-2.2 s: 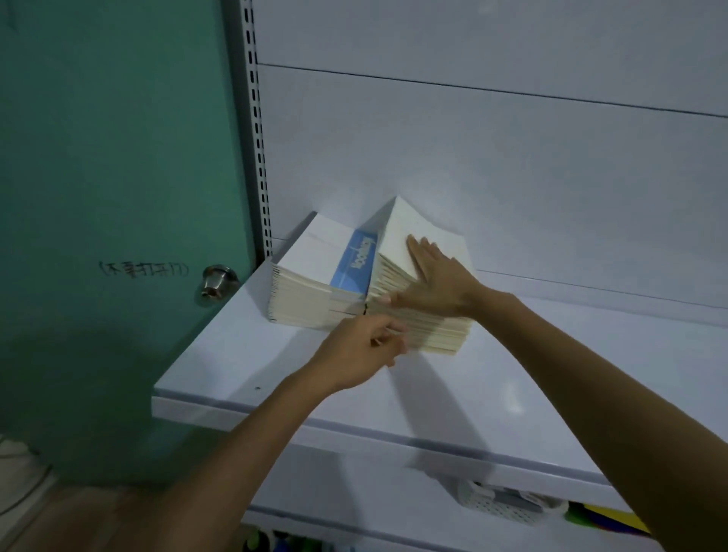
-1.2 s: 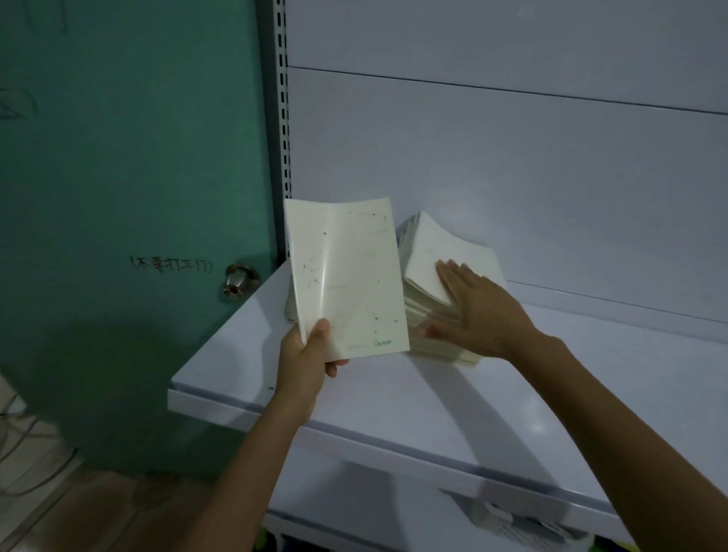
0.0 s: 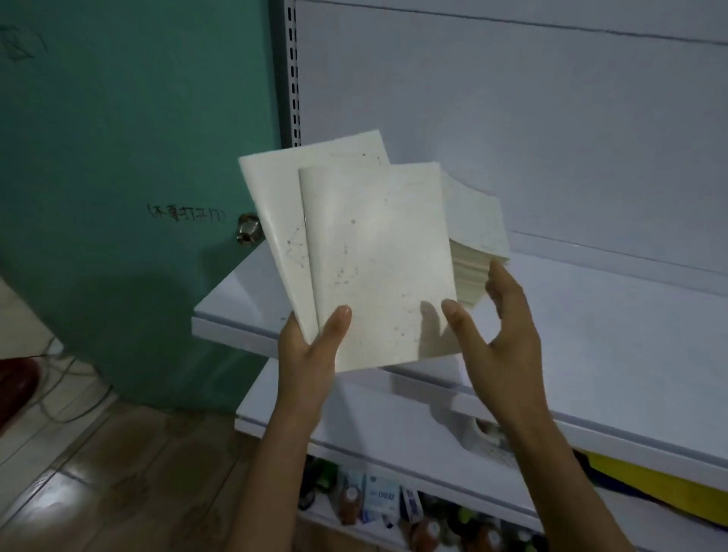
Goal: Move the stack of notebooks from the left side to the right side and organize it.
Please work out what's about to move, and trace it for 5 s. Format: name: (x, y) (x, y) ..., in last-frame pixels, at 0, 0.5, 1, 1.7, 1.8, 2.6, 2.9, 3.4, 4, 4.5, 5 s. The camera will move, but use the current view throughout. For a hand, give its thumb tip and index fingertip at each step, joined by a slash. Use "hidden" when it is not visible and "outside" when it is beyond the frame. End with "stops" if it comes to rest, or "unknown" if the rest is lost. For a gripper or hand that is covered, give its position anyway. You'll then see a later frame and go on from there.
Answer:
cream constellation notebook: (298, 233) outside outside outside outside hidden hidden hidden hidden hidden hidden
cream notebook with reddish constellations: (381, 265) outside outside outside outside outside outside outside hidden hidden hidden
left hand: (348, 308)/(340, 290) outside outside outside outside outside outside outside outside outside (419, 328)/(403, 307)
right hand: (448, 301)/(485, 259) outside outside outside outside outside outside outside outside (590, 545)/(557, 460) (441, 212)/(454, 186)

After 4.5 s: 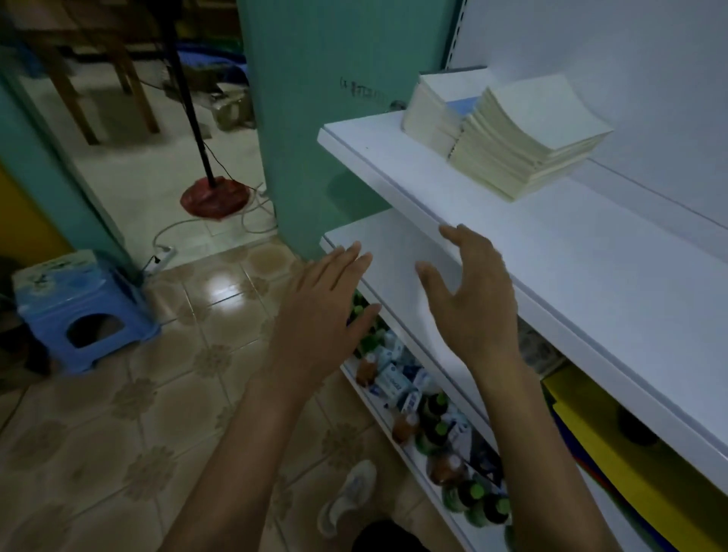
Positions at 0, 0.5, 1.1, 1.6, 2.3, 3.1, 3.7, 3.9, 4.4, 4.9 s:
cream notebook with green constellations: (548, 110) (548, 110) (561, 127) (488, 143) (457, 131) (436, 113) (422, 93) (446, 108) (627, 316) outside
cream notebook with green constellations: hidden hidden hidden (489, 41) (498, 76) (422, 81) (410, 73) (425, 82) (657, 420) outside
left hand: (377, 302)/(365, 254) (434, 164)/(437, 154) (441, 131)/(448, 132) (434, 100)/(452, 122) (411, 102)/(416, 104) (403, 89)/(423, 110) (384, 98)/(398, 101) (398, 120)/(413, 120) (535, 366)/(560, 387) outside
right hand: (423, 259)/(443, 225) (499, 81)/(533, 70) (499, 81)/(538, 97) (423, 120)/(454, 106) (466, 104)/(517, 111) (385, 131)/(405, 118) (413, 105)/(447, 98) (418, 127)/(451, 140) (604, 520)/(663, 519) outside

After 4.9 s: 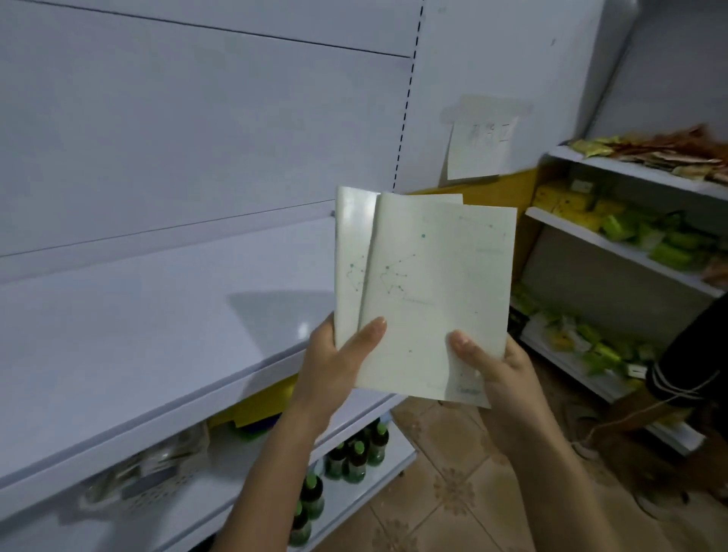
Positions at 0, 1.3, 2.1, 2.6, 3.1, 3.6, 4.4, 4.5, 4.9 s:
cream notebook with green constellations: (355, 267) (372, 223) (373, 221) hidden hidden hidden hidden hidden hidden
cream notebook with green constellations: (437, 298) (395, 225) (388, 223) (381, 225) (383, 223) (380, 225) (378, 217) stops
left hand: (386, 321)/(385, 309) (388, 220)/(350, 207) (409, 237)/(360, 210) (407, 242)/(365, 221) (404, 234)/(380, 220) (396, 243)/(370, 221) (291, 341)/(243, 302) (218, 434)/(148, 392) outside
right hand: (455, 336)/(454, 316) (414, 223)/(416, 222) (410, 215)/(416, 210) (407, 222)/(405, 210) (414, 240)/(419, 232) (412, 236)/(414, 227) (309, 327)/(305, 283) (245, 394)/(242, 333) outside

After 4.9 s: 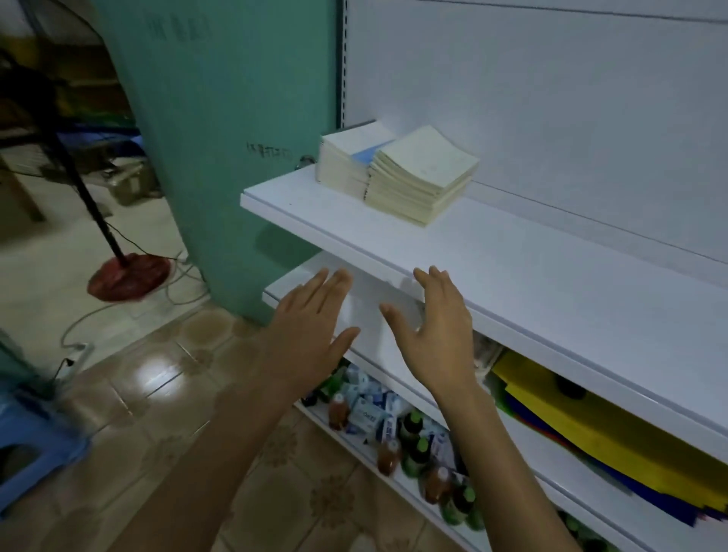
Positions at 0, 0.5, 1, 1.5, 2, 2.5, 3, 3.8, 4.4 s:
cream notebook with blue constellations: (428, 157) (428, 157) (424, 152) (393, 175) (341, 154) (339, 161) (311, 137) (322, 144) (573, 330)
cream notebook with faint constellations: hidden hidden hidden (383, 120) (407, 149) (367, 127) (317, 156) (329, 161) (575, 455)
left hand: (357, 325)/(345, 271) (362, 223)/(360, 196) (367, 195)/(375, 198) (358, 181)/(371, 187) (314, 166)/(320, 165) (310, 166)/(319, 171) (284, 138)/(315, 163) (299, 180)/(306, 184) (474, 413)/(517, 409)
right hand: (383, 302)/(416, 267) (377, 172)/(405, 150) (383, 149)/(420, 148) (346, 192)/(366, 172) (391, 155)/(409, 165) (373, 124)/(391, 131) (286, 174)/(307, 174) (323, 179)/(347, 189) (568, 536)/(607, 528)

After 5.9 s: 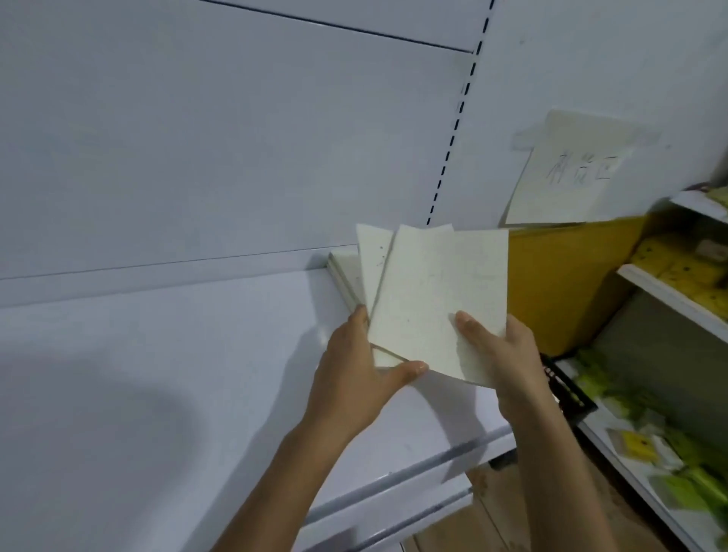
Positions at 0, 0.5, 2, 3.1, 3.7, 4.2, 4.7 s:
cream notebook with blue constellations: (374, 273) (372, 292) hidden hidden hidden hidden hidden
cream notebook with faint constellations: (441, 302) (398, 301) (375, 289) (370, 293) (377, 261) stops
left hand: (425, 363)/(372, 301) (423, 346)/(367, 296) (406, 326)/(366, 290) (393, 329)/(358, 288) outside/(210, 530) unknown
right hand: (458, 310)/(466, 306) (437, 300)/(436, 286) (434, 319)/(436, 267) (432, 329)/(424, 277) (369, 499)/(369, 433) unknown

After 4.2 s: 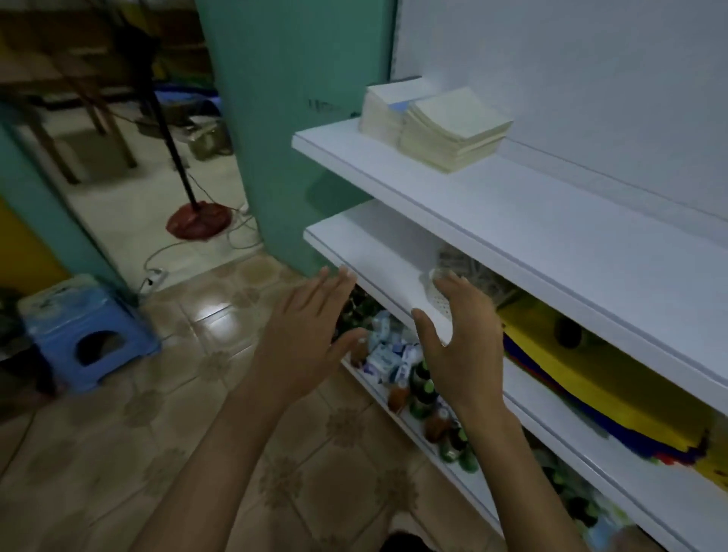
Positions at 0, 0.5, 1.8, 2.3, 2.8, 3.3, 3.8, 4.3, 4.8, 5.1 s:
cream notebook with reddish constellations: (463, 113) (463, 113) (432, 125) (392, 114) (382, 112) (385, 115) (360, 98) (373, 100) (375, 156) (418, 221)
cream notebook with green constellations: hidden hidden (421, 72) (421, 72) (421, 72) (410, 81) (372, 102) (375, 103) (358, 169) (382, 244)
left hand: (366, 323)/(351, 273) (346, 227)/(340, 195) (364, 110)/(382, 130) (354, 111)/(368, 123) (359, 115)/(366, 113) (360, 118)/(368, 117) (347, 100)/(365, 112) (358, 125)/(357, 117) (329, 183)/(336, 179) (357, 233)/(377, 239)
right hand: (418, 314)/(435, 281) (371, 194)/(387, 176) (390, 142)/(409, 114) (343, 141)/(370, 112) (409, 86)/(440, 90) (409, 99)/(426, 93) (349, 132)/(361, 124) (351, 135)/(372, 123) (365, 170)/(380, 179) (398, 263)/(413, 263)

